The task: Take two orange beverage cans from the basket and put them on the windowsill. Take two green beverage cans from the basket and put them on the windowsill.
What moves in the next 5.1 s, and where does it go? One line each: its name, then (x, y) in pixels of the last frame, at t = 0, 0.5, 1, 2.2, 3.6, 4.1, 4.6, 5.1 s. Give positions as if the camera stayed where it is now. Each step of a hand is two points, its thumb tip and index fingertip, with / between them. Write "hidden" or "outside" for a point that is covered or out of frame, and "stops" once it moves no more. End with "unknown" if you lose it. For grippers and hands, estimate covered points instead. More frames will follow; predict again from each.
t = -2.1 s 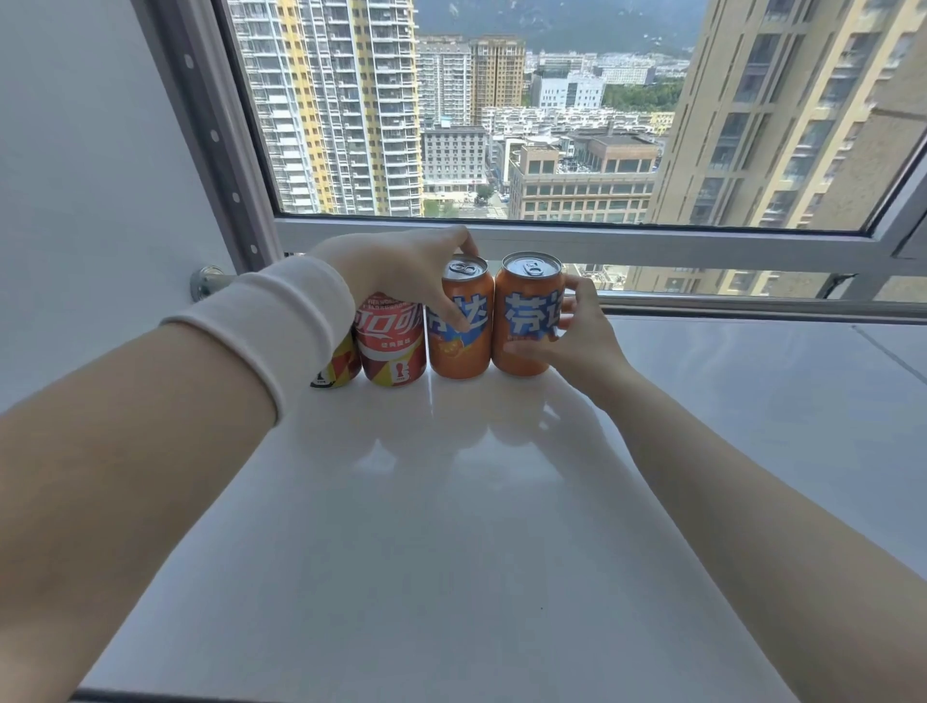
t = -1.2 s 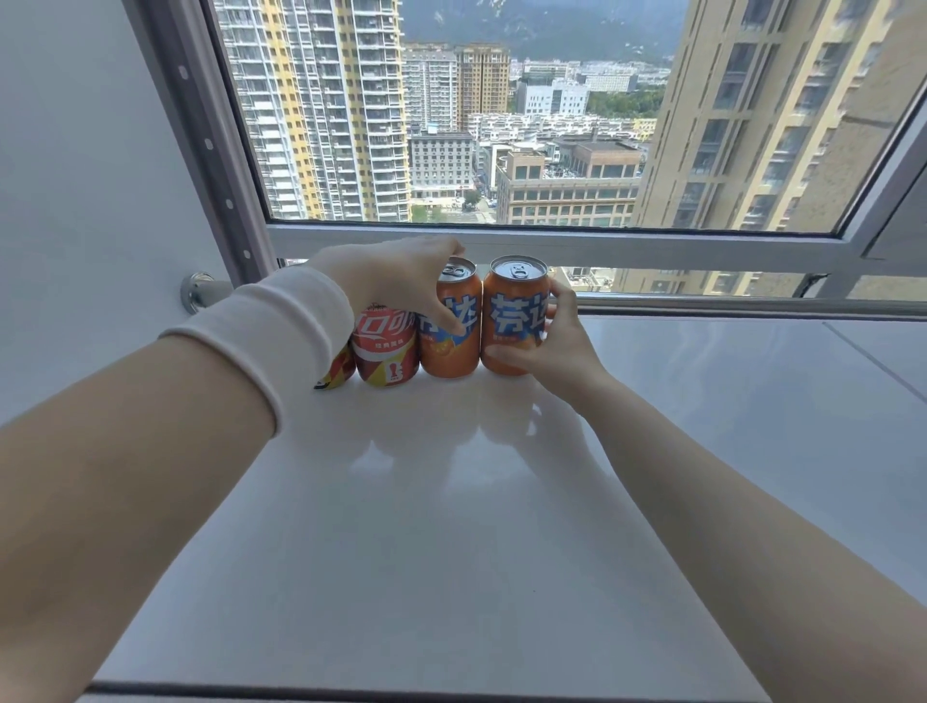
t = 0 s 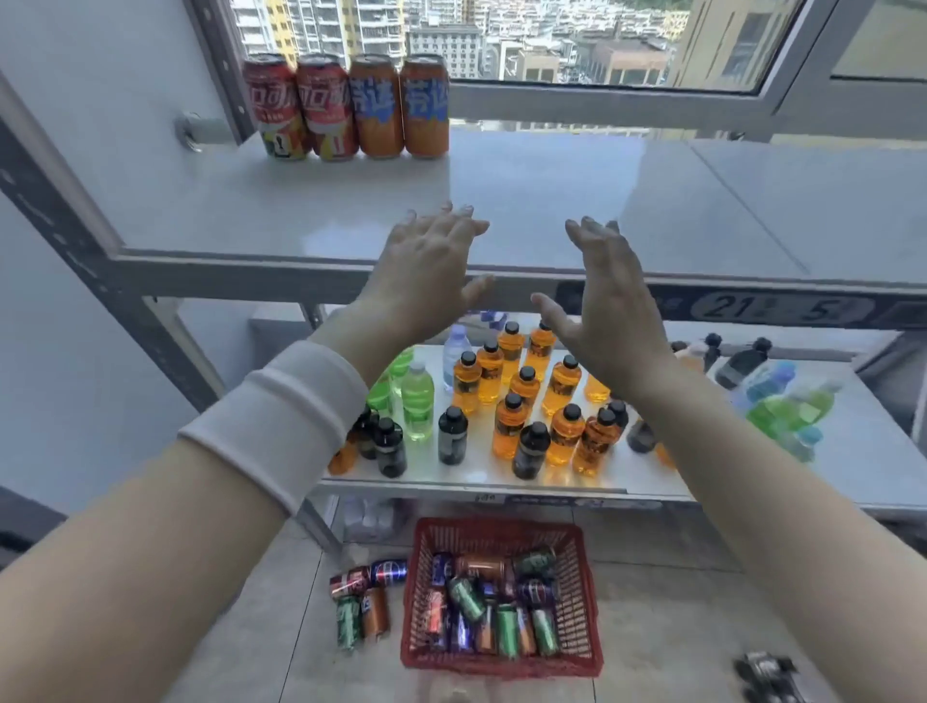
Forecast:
green Sprite can: (466, 597) (466, 597) (466, 597) (467, 595) (499, 615) (527, 607) (554, 509) (569, 317)
green Sprite can: (507, 631) (507, 631) (507, 631) (508, 634) (542, 632) (582, 609) (613, 505) (657, 323)
left hand: (491, 270)/(483, 211) (474, 467)/(467, 398) (501, 567)/(489, 508) (475, 604)/(455, 618) (516, 632)/(496, 612) (550, 623)/(514, 585) (610, 518)/(520, 465) (608, 345)/(567, 295)
right hand: (533, 295)/(570, 225) (535, 512)/(567, 440) (565, 602)/(589, 532) (502, 637)/(522, 630) (523, 630)/(532, 615) (573, 620)/(567, 593) (614, 539)/(611, 478) (645, 351)/(665, 289)

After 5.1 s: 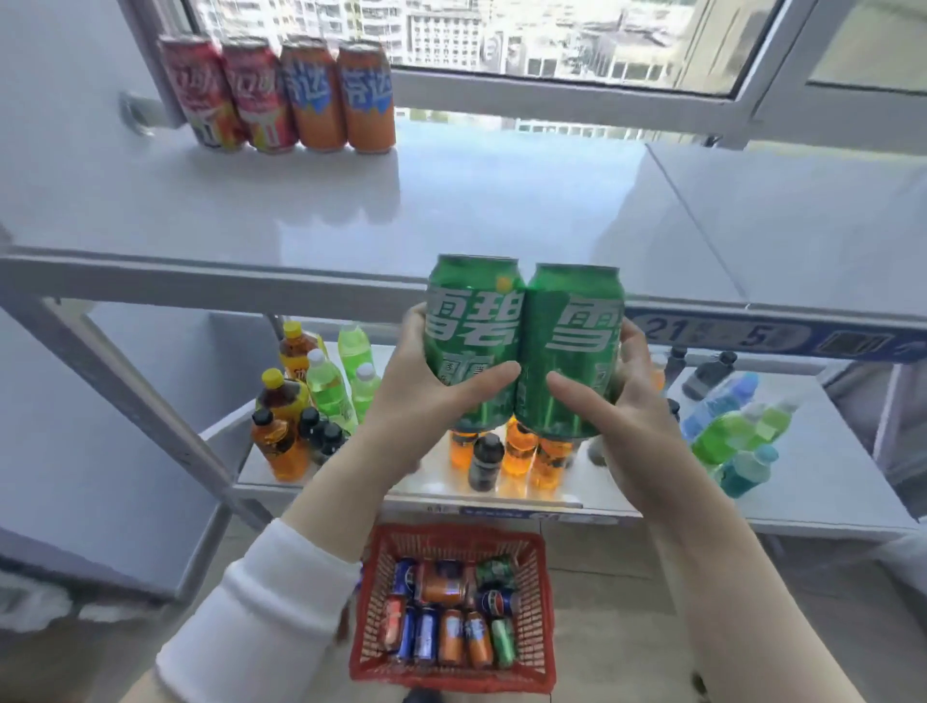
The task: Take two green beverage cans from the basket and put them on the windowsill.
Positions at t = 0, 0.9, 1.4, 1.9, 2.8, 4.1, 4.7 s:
green Sprite can: (472, 342) (462, 112) (444, 117) (444, 118) (425, 109) stops
green Sprite can: (569, 351) (531, 111) (501, 111) (499, 115) (476, 101) stops
left hand: (509, 375)/(474, 318) (484, 134)/(449, 84) (467, 132)/(432, 93) (471, 133)/(420, 68) (443, 91)/(446, 49) (433, 97)/(438, 51) (440, 94)/(431, 28)
right hand: (545, 385)/(581, 314) (506, 145)/(548, 82) (480, 144)/(514, 84) (478, 143)/(513, 81) (467, 85)/(486, 51) (460, 91)/(483, 53) (457, 90)/(488, 45)

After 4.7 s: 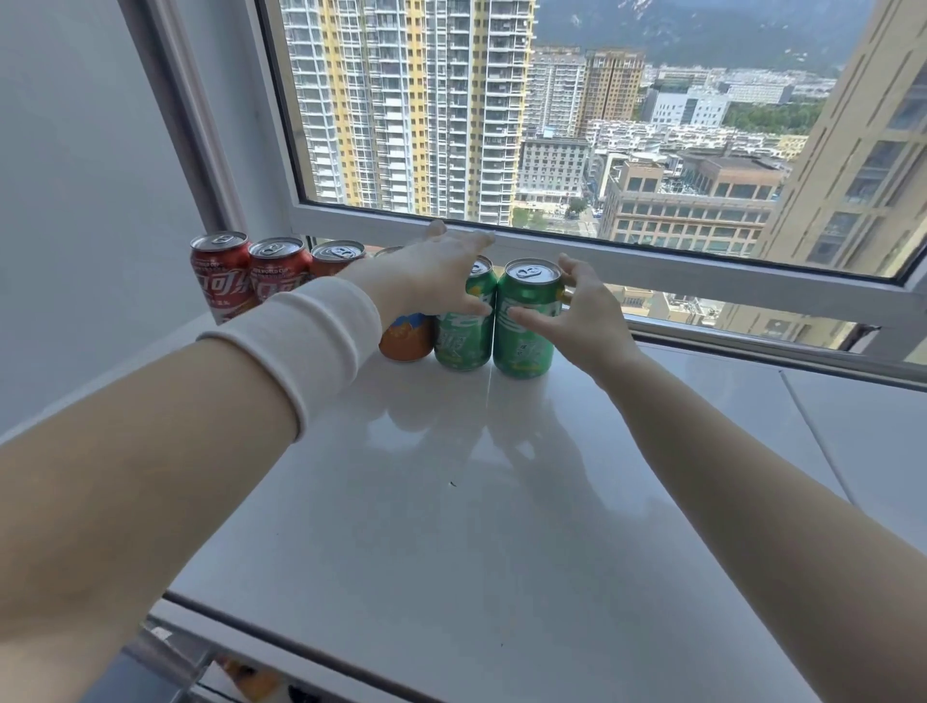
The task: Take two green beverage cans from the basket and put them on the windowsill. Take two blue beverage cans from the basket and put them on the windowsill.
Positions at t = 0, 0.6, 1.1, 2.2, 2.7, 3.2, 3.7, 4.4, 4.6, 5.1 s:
left hand: (487, 308)/(489, 231) (492, 442)/(505, 344) outside outside outside outside outside outside outside outside
right hand: (508, 310)/(558, 253) (532, 482)/(596, 403) outside outside outside outside outside outside outside outside

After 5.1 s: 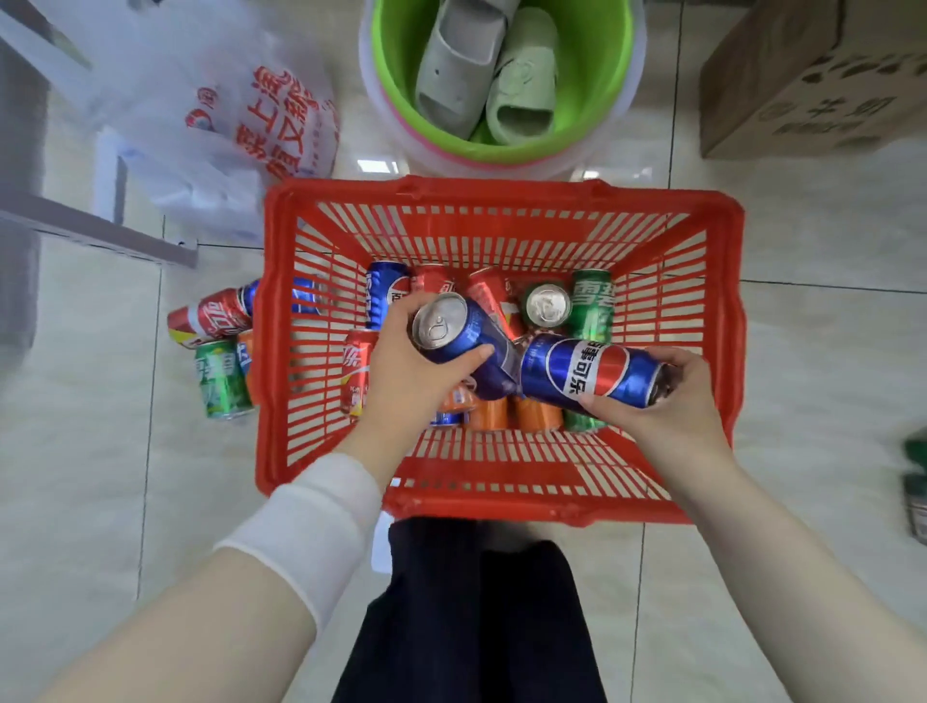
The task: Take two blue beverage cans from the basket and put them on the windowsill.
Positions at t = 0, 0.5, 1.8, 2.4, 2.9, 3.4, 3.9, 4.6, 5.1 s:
left hand: (486, 350)/(444, 300) (589, 603)/(474, 443) unknown

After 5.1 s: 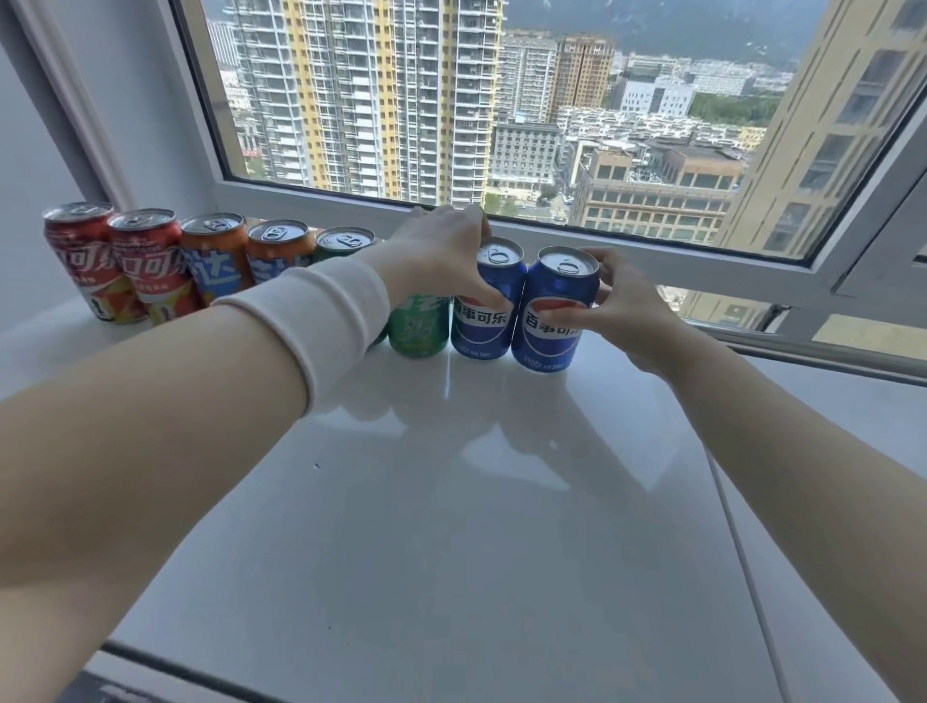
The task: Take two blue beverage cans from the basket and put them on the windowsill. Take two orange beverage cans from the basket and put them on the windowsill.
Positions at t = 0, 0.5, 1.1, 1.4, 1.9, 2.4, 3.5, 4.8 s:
blue Pepsi can: (487, 299) (486, 300) (485, 302) (485, 303) (485, 302) (486, 304) (471, 313) (471, 313)
blue Pepsi can: (555, 309) (552, 308) (553, 309) (553, 310) (552, 311) (551, 312) (537, 325) (537, 325)
left hand: (515, 304)/(486, 237) (518, 302)/(480, 235) (518, 301)/(496, 234) (517, 302)/(496, 235) (514, 305)/(502, 239) (513, 307)/(498, 221) outside/(316, 617) outside
right hand: (538, 314)/(565, 261) (540, 315)/(554, 263) (537, 314)/(561, 262) (535, 313)/(560, 262) (533, 316)/(563, 262) (529, 319)/(568, 272) outside outside

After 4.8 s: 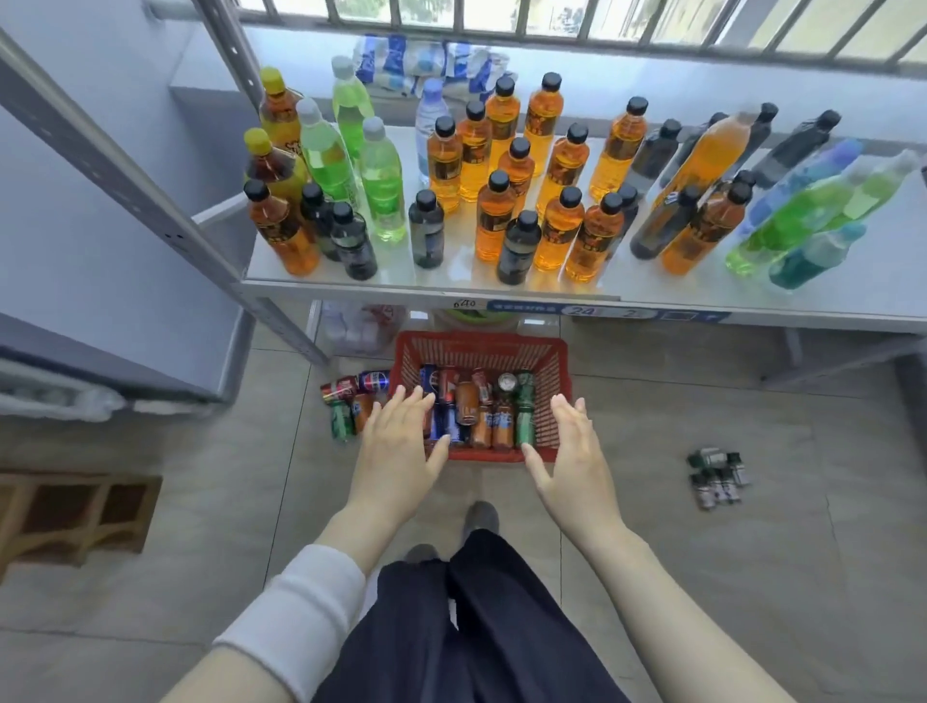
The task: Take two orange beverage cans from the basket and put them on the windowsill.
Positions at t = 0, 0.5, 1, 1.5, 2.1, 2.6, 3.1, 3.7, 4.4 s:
orange Fanta can: (466, 401) (466, 401) (468, 398) (468, 401) (478, 401) (484, 379) (455, 344) (233, 64) outside
orange Fanta can: (503, 426) (503, 426) (500, 424) (500, 425) (505, 420) (521, 398) (522, 368) (326, 79) outside
left hand: (449, 426)/(432, 381) (477, 427)/(465, 413) (480, 411)/(456, 396) (473, 406)/(458, 395) (477, 412)/(476, 402) (499, 399)/(489, 380) (475, 357)/(453, 319) (262, 75)/(249, 9) outside
right hand: (522, 440)/(553, 391) (505, 431)/(523, 417) (495, 419)/(508, 406) (488, 416)/(499, 406) (502, 412)/(512, 396) (515, 380)/(522, 367) (529, 312)/(520, 317) outside/(377, 28) outside

